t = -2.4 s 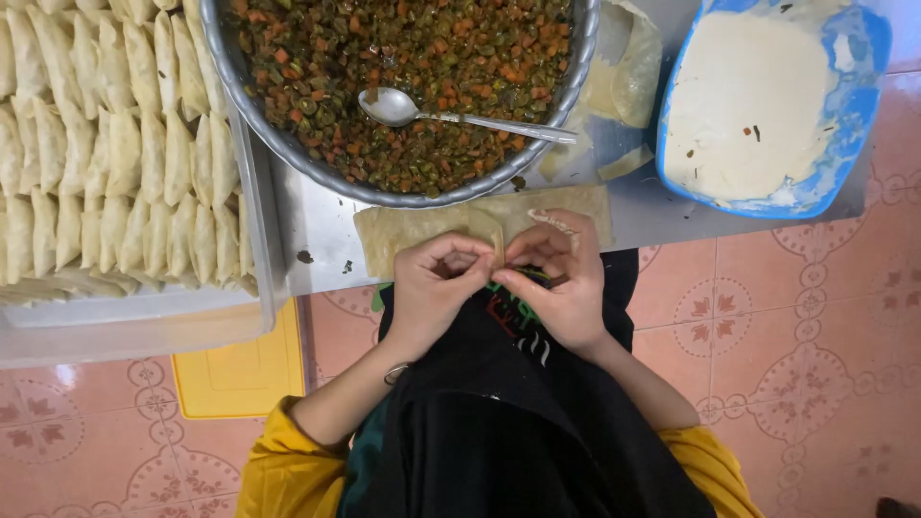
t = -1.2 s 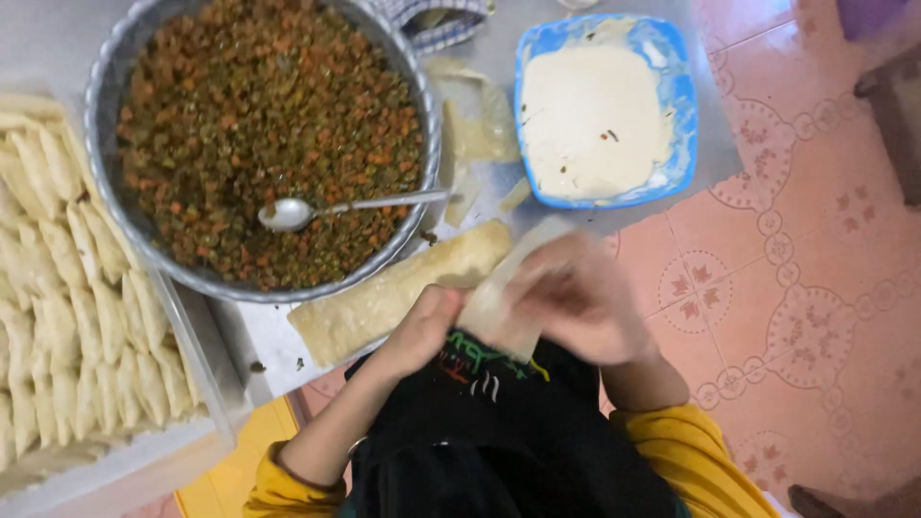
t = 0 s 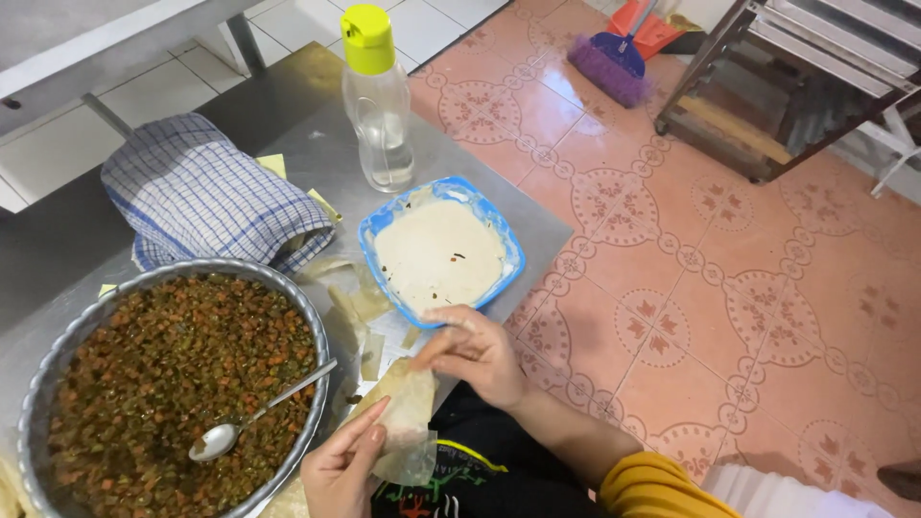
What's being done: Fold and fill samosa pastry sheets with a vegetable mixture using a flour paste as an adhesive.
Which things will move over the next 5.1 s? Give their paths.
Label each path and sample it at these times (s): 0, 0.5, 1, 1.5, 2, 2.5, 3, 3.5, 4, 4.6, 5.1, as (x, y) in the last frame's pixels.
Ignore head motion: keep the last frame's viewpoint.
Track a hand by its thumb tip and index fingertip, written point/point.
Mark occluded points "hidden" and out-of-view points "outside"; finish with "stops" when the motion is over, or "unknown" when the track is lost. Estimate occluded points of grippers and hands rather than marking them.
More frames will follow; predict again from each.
metal spoon: (262, 411) (262, 411) (262, 411) (262, 411) (262, 411) (273, 431) (242, 434) (269, 439) (286, 423) (282, 403) (271, 435)
thin samosa pastry sheet: (399, 417) (395, 430) (381, 422) (352, 421) (404, 442) outside outside outside outside (227, 460) (258, 475)
left hand: (384, 435)/(382, 404) (364, 418)/(356, 364) (339, 431)/(362, 403) (321, 447)/(331, 404) (388, 484)/(384, 431) outside outside outside outside (229, 516)/(197, 473) (316, 482)/(271, 465)
right hand: (433, 363)/(425, 317) (416, 420)/(397, 346) (394, 404)/(399, 361) (390, 488)/(389, 441) (420, 415)/(397, 368) (322, 396)/(277, 381) (277, 413)/(236, 424) (295, 412)/(255, 434) (303, 403)/(270, 396) (326, 401)/(306, 407) outside/(227, 455)

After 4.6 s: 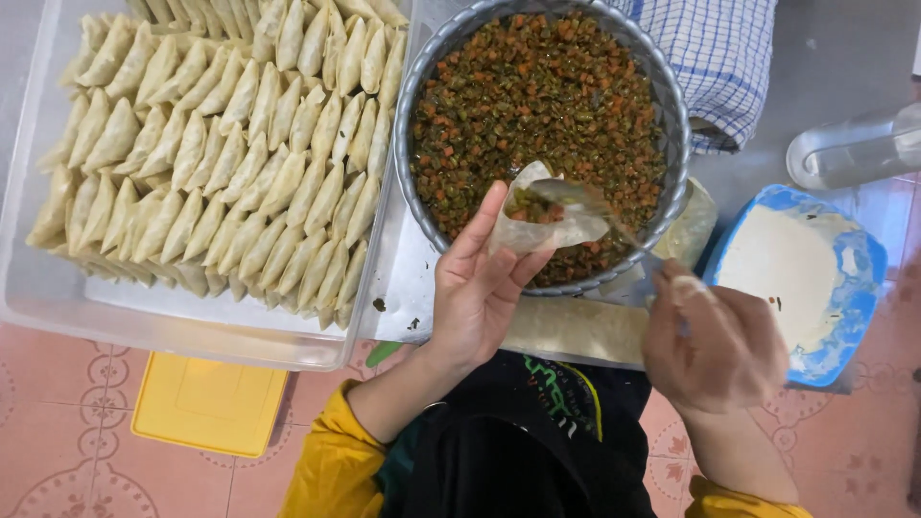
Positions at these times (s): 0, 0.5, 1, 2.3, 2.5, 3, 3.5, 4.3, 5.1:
metal spoon: (619, 227) (568, 235) stops
thin samosa pastry sheet: (541, 213) (570, 261) (576, 259) (660, 286) (645, 299) (608, 338) (619, 294) (646, 344) (643, 363)
left hand: (508, 253)/(499, 187) (544, 297)/(546, 251) (566, 277)/(568, 217) (531, 216)/(523, 184) (537, 209)/(517, 149) (607, 295)/(619, 339) (601, 301)/(625, 277) (626, 352)/(653, 336) (619, 353)/(627, 351)
right hand: (670, 280)/(683, 275) (613, 346)/(661, 254) (654, 318)/(675, 268) (660, 295)/(763, 246) (662, 307)/(776, 255) (626, 365)/(646, 357) (789, 314)/(767, 284) (661, 356)/(773, 316) (663, 392)/(753, 371)

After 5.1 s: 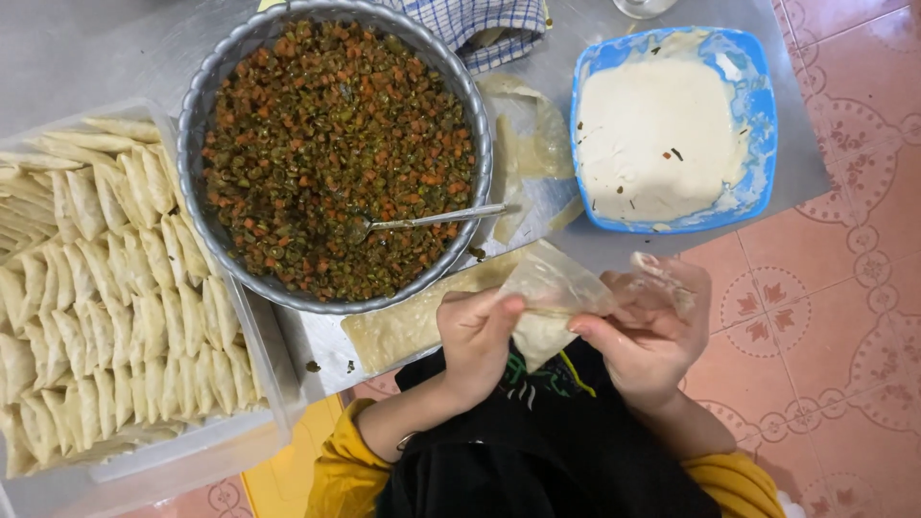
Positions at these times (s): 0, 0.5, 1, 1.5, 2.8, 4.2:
thin samosa pastry sheet: (547, 305) (507, 297) (514, 282) (496, 283) (166, 262) hidden
left hand: (520, 306)/(537, 297) (535, 312)/(518, 238) (529, 303)/(508, 224) (494, 288)/(422, 189) (179, 269)/(140, 221) (382, 333)/(314, 291)
right hand: (576, 324)/(648, 263) (582, 241)/(537, 237) (591, 252)/(604, 204) (519, 336)/(534, 337) (524, 261)/(544, 217) (499, 296)/(497, 262)

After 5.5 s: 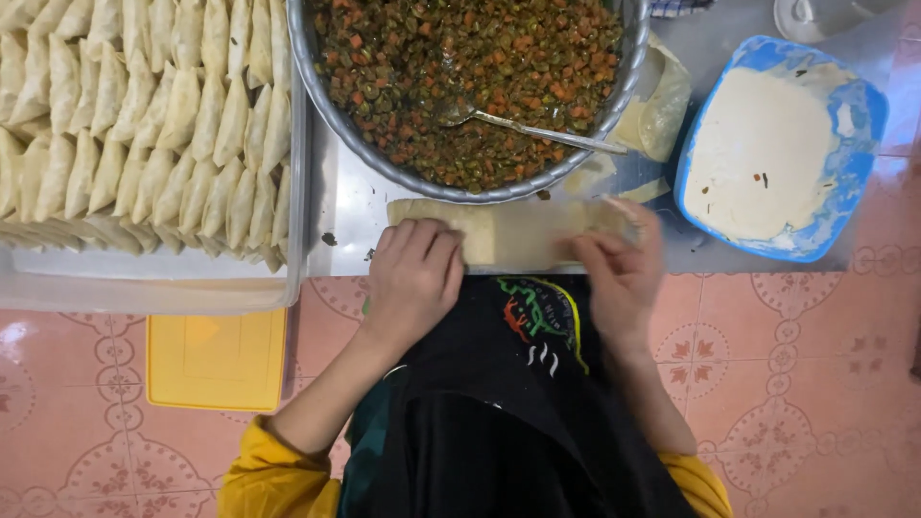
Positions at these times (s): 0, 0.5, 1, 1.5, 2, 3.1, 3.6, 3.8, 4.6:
thin samosa pastry sheet: (525, 233) (593, 308) (596, 250) (584, 273) (600, 254) (561, 268) (607, 252) (579, 290) (579, 292)
left hand: (452, 253)/(457, 242) (577, 254)/(590, 269) (602, 293)/(636, 212) (567, 277)/(609, 252) (546, 263)/(563, 232) (561, 246)/(596, 192) (566, 254)/(597, 198) (556, 253)/(585, 199) (549, 286)/(613, 231)
right hand: (584, 242)/(616, 202) (646, 328)/(667, 309) (675, 245)/(729, 155) (682, 249)/(749, 183) (664, 234)/(730, 116) (530, 297)/(649, 217) (599, 250)/(689, 164) (596, 303)/(583, 269) (594, 286)/(670, 221)

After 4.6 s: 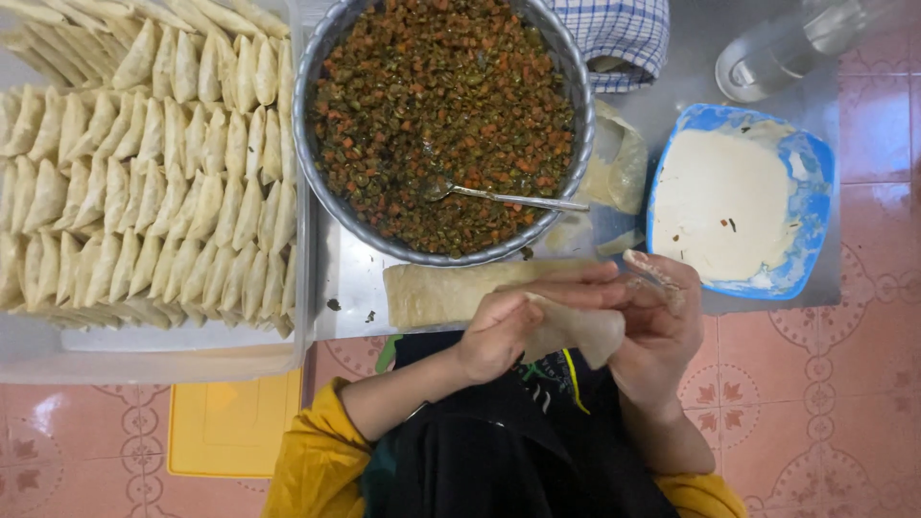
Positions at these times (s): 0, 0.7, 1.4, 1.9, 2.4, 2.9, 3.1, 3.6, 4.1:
metal spoon: (498, 197) (498, 197) (506, 170) (514, 199) (532, 182) (519, 209) (553, 211) (488, 156) (488, 156)
thin samosa pastry sheet: (571, 328) (545, 272) (381, 238) (368, 195) (414, 190) (462, 185) (450, 187) (488, 229) (496, 242)
left hand: (532, 314)/(585, 267) (505, 249)/(533, 245) (361, 283)/(361, 222) (345, 235)/(335, 183) (402, 234)/(392, 188) (429, 225)/(434, 172) (419, 217)/(427, 165) (476, 263)/(470, 219) (482, 254)/(496, 204)
right hand: (578, 318)/(638, 258) (592, 274)/(663, 249) (558, 186)/(526, 166) (527, 197)/(527, 174) (562, 193)/(583, 150) (552, 243)/(566, 260) (585, 247)/(589, 265) (543, 286)/(581, 188) (561, 300)/(609, 242)

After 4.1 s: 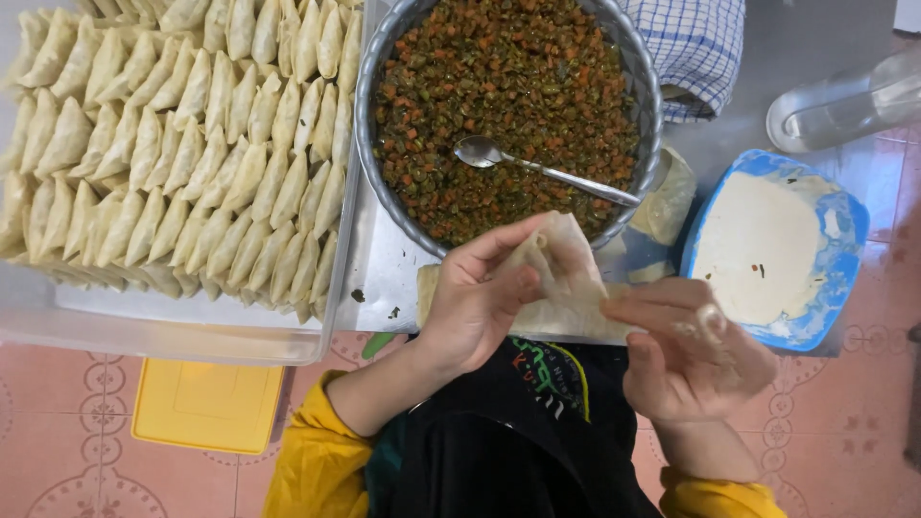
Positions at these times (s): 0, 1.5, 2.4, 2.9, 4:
thin samosa pastry sheet: (555, 266) (579, 266) (589, 322) (599, 294) (618, 328)
left hand: (535, 275)/(551, 224) (560, 262)/(581, 296) (579, 294)/(605, 297) (603, 336)/(575, 244) (606, 337)/(635, 280)
right hand: (620, 337)/(695, 291) (590, 325)/(689, 276) (633, 326)/(733, 280) (632, 311)/(696, 255) (702, 315)/(648, 302)

